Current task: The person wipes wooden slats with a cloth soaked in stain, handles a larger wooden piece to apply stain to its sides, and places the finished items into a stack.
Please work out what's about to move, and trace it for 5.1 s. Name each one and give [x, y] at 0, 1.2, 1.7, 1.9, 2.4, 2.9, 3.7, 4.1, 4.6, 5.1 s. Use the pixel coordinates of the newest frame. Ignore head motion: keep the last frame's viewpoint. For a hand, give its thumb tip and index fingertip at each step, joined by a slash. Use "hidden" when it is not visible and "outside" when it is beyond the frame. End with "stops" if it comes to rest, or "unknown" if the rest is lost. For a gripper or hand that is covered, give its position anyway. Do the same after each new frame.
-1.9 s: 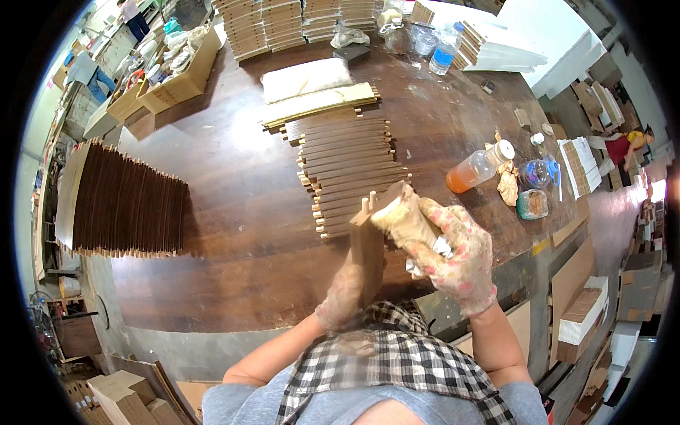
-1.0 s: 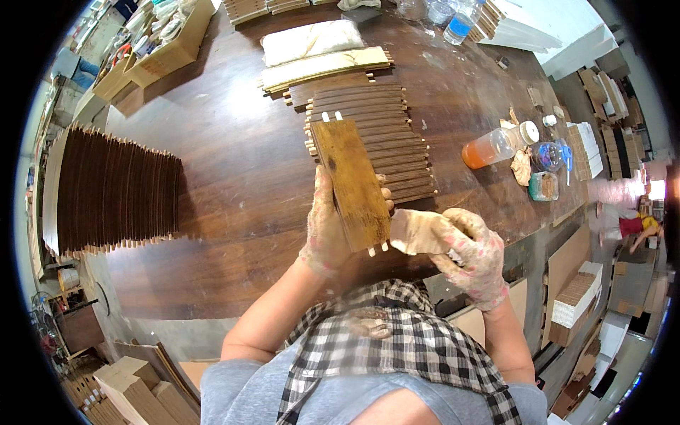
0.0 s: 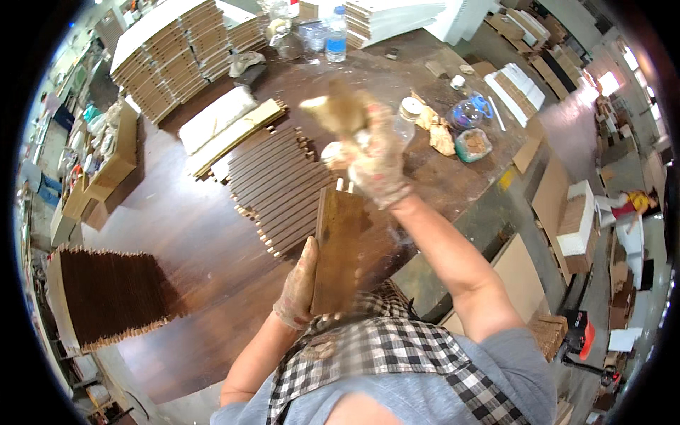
tape-wrapped hand tool: [338, 109] [324, 275] [301, 290] [319, 282] [330, 281] [399, 280] [417, 283] [414, 276] [363, 301] [347, 171]
crumpled white rag: [340, 153] [372, 281] [351, 296] [366, 288] [401, 296] [428, 302] [442, 295] [450, 291] [419, 248] [380, 197]
brown wooden slats with dowels: [338, 251] [266, 251] [264, 247] [264, 246] [279, 240] [356, 224] [390, 228] [365, 247] [329, 274] [335, 275]
left hand: [303, 233]/[346, 236] [235, 227]/[288, 208] [238, 228]/[281, 205] [236, 227]/[271, 200] [249, 220]/[284, 193] [315, 202]/[349, 180] [365, 207]/[382, 192] [324, 223]/[362, 211] [292, 244]/[353, 243] [302, 248]/[354, 249]
right hand: [333, 145]/[348, 102] [353, 286]/[337, 263] [340, 296]/[318, 281] [345, 293]/[329, 277] [366, 291]/[355, 274] [405, 302]/[412, 278] [415, 305]/[427, 273] [427, 292]/[432, 273] [393, 314]/[386, 297] [370, 198]/[362, 171]

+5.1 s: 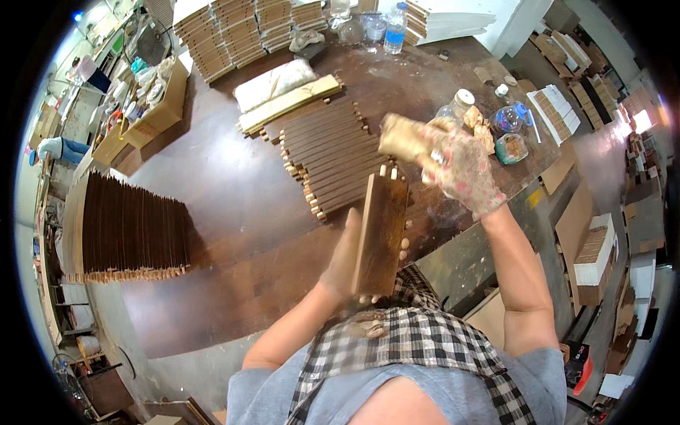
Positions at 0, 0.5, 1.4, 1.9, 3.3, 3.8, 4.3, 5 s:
tape-wrapped hand tool: [406, 139] [401, 171] [388, 97] [335, 196] [422, 168] [463, 194] [471, 201] [421, 187]
crumpled white rag: [432, 167] [423, 214] [390, 146] [348, 255] [423, 221] [458, 250] [469, 253] [444, 217]
brown wooden slats with dowels: [380, 236] [366, 223] [368, 235] [257, 244] [195, 230] stops
brown wooden slats with dowels: hidden hidden hidden [342, 209] [360, 196] [371, 220] [372, 217] [379, 224]
left hand: [348, 210]/[398, 218] [338, 211]/[382, 205] [339, 206]/[382, 209] [248, 229]/[260, 214] [348, 232]/[349, 201] [387, 251]/[383, 221] [380, 240]/[367, 202] [375, 253]/[368, 211]
right hand: [423, 167]/[420, 141] [414, 198]/[422, 167] [376, 139]/[403, 86] [345, 247]/[352, 179] [426, 193]/[434, 166] [471, 209]/[465, 191] [475, 219]/[476, 198] [435, 209]/[433, 183]

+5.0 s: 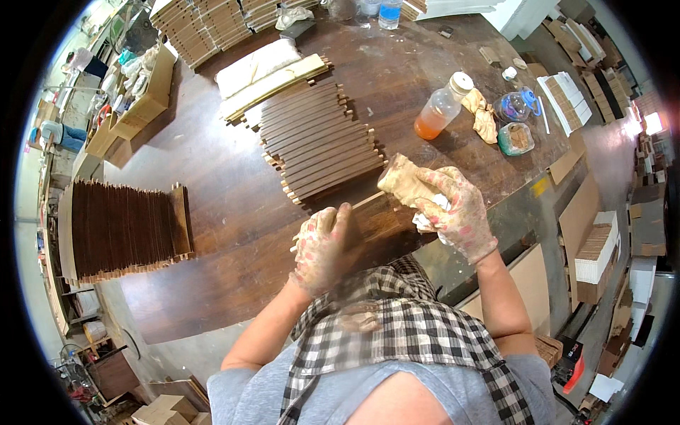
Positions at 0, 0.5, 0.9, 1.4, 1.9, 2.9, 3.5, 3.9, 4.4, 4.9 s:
tape-wrapped hand tool: [405, 183] [386, 170] [427, 171] [400, 94] [407, 89] [303, 207] [326, 234] [328, 241] [353, 163] [291, 209]
crumpled white rag: [429, 218] [413, 204] [442, 221] [399, 131] [385, 140] [324, 267] [382, 259] [379, 266] [343, 238] [297, 265]
brown wooden slats with dowels: [356, 222] [345, 211] [341, 198] [375, 222] [360, 210] [309, 155] [257, 189] [257, 195] [323, 176] [310, 153]
left hand: [356, 248]/[347, 205] [353, 228]/[335, 185] [358, 218]/[330, 175] [382, 224]/[378, 201] [362, 201]/[363, 175] [293, 161]/[330, 153] [227, 173]/[267, 148] [229, 179]/[271, 153] [295, 168]/[340, 154] [305, 162]/[337, 151]
right hand: [420, 208]/[419, 179] [404, 198]/[405, 168] [434, 200]/[439, 168] [393, 124]/[410, 94] [397, 122]/[427, 79] [321, 239]/[321, 170] [359, 262]/[349, 227] [362, 261]/[352, 235] [352, 208]/[368, 141] [308, 237]/[318, 169]

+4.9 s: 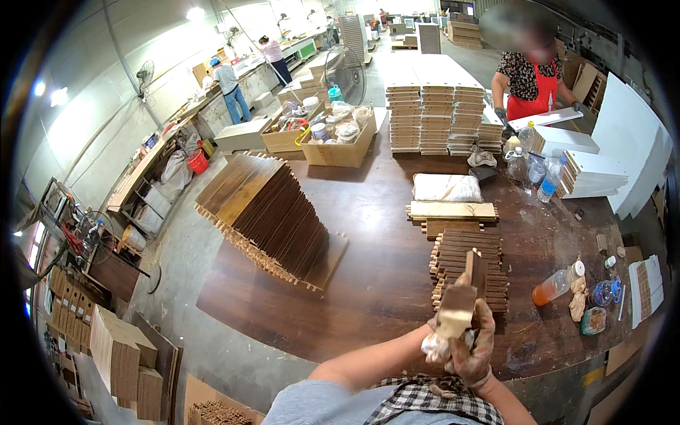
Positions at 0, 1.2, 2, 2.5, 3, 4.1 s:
tape-wrapped hand tool: [457, 310] [484, 322] [483, 336] [492, 328] [478, 294] [499, 298]
crumpled white rag: [437, 347] [493, 354] [491, 361] [494, 364] [479, 333] [498, 332]
brown wooden slats with dowels: [474, 280] [443, 304] [440, 294] [453, 298] [459, 316] [462, 317]
left hand: [465, 285]/[485, 287] [415, 277]/[456, 283] [418, 269]/[452, 269] [433, 275]/[464, 278] [448, 296]/[474, 296] [440, 292]/[468, 298]
right hand: [458, 333]/[486, 295] [489, 348]/[497, 319] [481, 360]/[489, 336] [492, 354]/[508, 327] [483, 318]/[496, 294] [498, 324]/[512, 301]

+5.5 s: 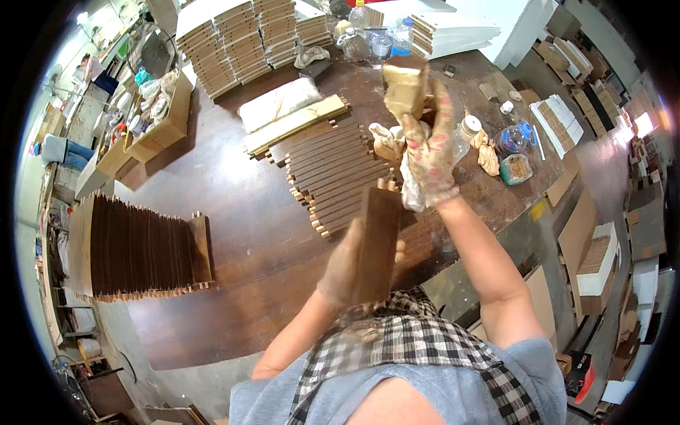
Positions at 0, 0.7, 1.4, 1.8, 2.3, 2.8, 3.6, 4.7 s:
tape-wrapped hand tool: [406, 89] [373, 174] [406, 186] [431, 194] [462, 214] [450, 232] [424, 250] [416, 204]
crumpled white rag: [395, 149] [356, 228] [403, 240] [425, 249] [454, 264] [456, 265] [442, 277] [427, 244]
brown wooden slats with dowels: [376, 245] [337, 214] [204, 244] [203, 247] stops
brown wooden slats with dowels: hidden hidden [366, 216] [366, 216] [375, 236] [375, 244] [359, 240] [347, 234]
left hand: [354, 216]/[391, 220] [305, 191]/[346, 179] [215, 239]/[195, 223] [214, 225]/[196, 213] [375, 269]/[378, 242] [379, 262]/[363, 219] [368, 263]/[344, 217] [324, 229]/[359, 218]
right hand: [389, 127]/[419, 85] [376, 219]/[398, 159] [408, 215]/[423, 176] [432, 214]/[436, 192] [462, 231]/[462, 214] [454, 253]/[463, 225] [433, 266]/[438, 237] [427, 230]/[434, 197]

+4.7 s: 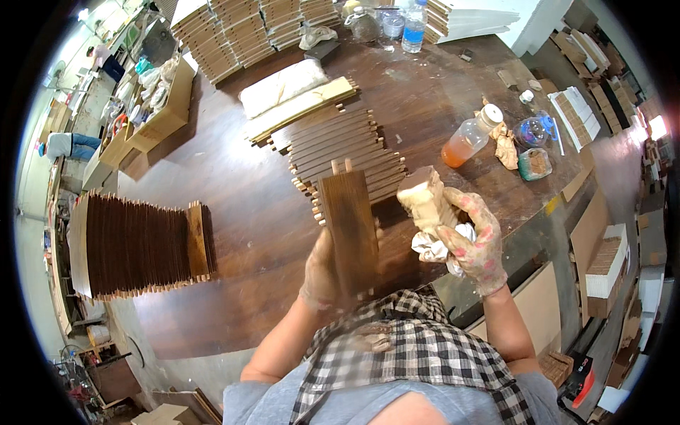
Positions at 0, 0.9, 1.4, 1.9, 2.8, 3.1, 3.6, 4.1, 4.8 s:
tape-wrapped hand tool: [427, 202] [403, 249] [409, 247] [424, 233] [406, 247] [413, 232] [433, 185] [429, 71] [445, 174]
crumpled white rag: [437, 246] [435, 273] [429, 281] [439, 273] [435, 277] [442, 260] [430, 235] [415, 125] [431, 230]
brown wooden slats with dowels: [350, 234] [343, 193] [342, 195] [346, 196] [338, 190] [330, 189] [355, 202] [390, 234] [262, 227]
left hand: [325, 228]/[365, 214] [312, 180]/[350, 170] [309, 183]/[354, 171] [306, 185]/[329, 170] [297, 169]/[345, 154] [289, 171]/[329, 152] [316, 184]/[369, 178] [379, 210]/[403, 207] [264, 224]/[253, 205]
right hand: [438, 231]/[447, 195] [427, 271]/[425, 242] [425, 270]/[427, 234] [438, 266]/[444, 225] [426, 280]/[426, 242] [431, 258]/[426, 229] [436, 226]/[452, 181] [421, 101]/[455, 59] [442, 208]/[464, 162]

